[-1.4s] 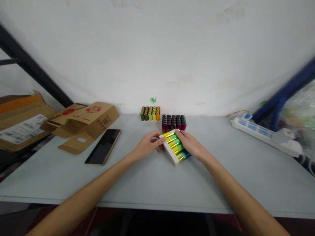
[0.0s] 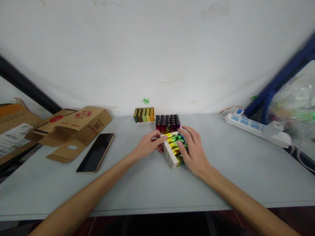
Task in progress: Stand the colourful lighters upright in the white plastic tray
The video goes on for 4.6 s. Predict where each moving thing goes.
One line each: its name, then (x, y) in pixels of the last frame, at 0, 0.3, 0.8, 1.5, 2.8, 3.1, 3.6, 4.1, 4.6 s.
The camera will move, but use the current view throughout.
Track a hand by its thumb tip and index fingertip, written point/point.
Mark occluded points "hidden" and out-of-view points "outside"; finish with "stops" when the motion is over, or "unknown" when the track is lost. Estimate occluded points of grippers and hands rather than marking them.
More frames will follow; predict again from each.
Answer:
bunch of green, gold and blue lighters: (177, 146) (172, 144) (171, 141) (173, 142) (178, 148) stops
left hand: (169, 137)/(164, 141) (166, 142)/(165, 134) (176, 164)/(169, 131) (176, 165)/(172, 130) (174, 164)/(171, 136) (174, 164)/(171, 134) (173, 164)/(168, 129) stops
right hand: (178, 141)/(176, 130) (173, 147)/(167, 133) (172, 145)/(166, 132) (174, 145)/(168, 133) (182, 142)/(178, 134) (183, 140)/(178, 133) (181, 141)/(176, 133) (174, 144)/(167, 133) (179, 141)/(172, 134)

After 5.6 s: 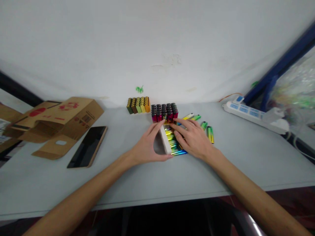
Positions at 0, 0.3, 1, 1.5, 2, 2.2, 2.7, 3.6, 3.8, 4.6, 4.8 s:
white plastic tray: (164, 140) (166, 140) (167, 140) (166, 140) (164, 140) (166, 140) (163, 140) (159, 139) (155, 139) (142, 136) (137, 129)
bunch of green, gold and blue lighters: (179, 140) (194, 131) (194, 132) (195, 132) (199, 133) (200, 134) (199, 135) (200, 135) (200, 135) (193, 136) (189, 139)
left hand: (171, 156)/(167, 120) (173, 156)/(168, 120) (173, 155)/(170, 120) (172, 155)/(170, 120) (170, 155)/(168, 122) (171, 155)/(169, 121) (169, 156)/(167, 123) (164, 156)/(165, 126) (161, 156)/(159, 130) (140, 144)/(135, 138) (137, 135)/(131, 133)
right hand: (175, 133)/(169, 126) (168, 137)/(162, 131) (173, 134)/(169, 128) (172, 135)/(167, 129) (173, 134)/(167, 128) (167, 139)/(162, 131) (171, 137)/(167, 131) (170, 137)/(166, 132) (171, 137)/(167, 132) (176, 128)/(173, 122) (174, 121)/(176, 102)

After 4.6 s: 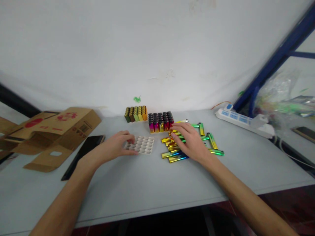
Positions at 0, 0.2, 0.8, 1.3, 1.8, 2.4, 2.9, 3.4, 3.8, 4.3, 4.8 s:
white plastic tray: (140, 144) (135, 137) (133, 131) (124, 133) stops
bunch of green, gold and blue lighters: (187, 143) (184, 145) (184, 145) (184, 145) (184, 145) (184, 145) (184, 145) (189, 143) (193, 141) (199, 143) (199, 143)
bunch of pink and gold lighters: (161, 121) (161, 121) (154, 122) (148, 132) (149, 133) (150, 133) (149, 135) (153, 135) (155, 136) (164, 134) (163, 136)
white plastic tray: hidden hidden (153, 134) (152, 145) (151, 149) hidden hidden (143, 146) (144, 145) (155, 143) (155, 140)
left hand: (138, 153)/(133, 147) (135, 144)/(129, 141) (140, 133)/(135, 121) (151, 143)/(142, 119) (152, 144)/(143, 119) (156, 149)/(150, 122) (154, 150)/(151, 125) (157, 150)/(152, 124) (158, 151)/(156, 123) (163, 150)/(163, 123) (163, 152)/(157, 125)
right hand: (172, 135)/(170, 130) (170, 129)/(172, 111) (157, 131)/(155, 117) (149, 140)/(154, 128) (147, 138)/(157, 128) (144, 136)/(155, 126) (142, 140)/(151, 124) (165, 162)/(168, 138) (174, 162)/(174, 139) (164, 132)/(162, 119) (164, 131)/(163, 119)

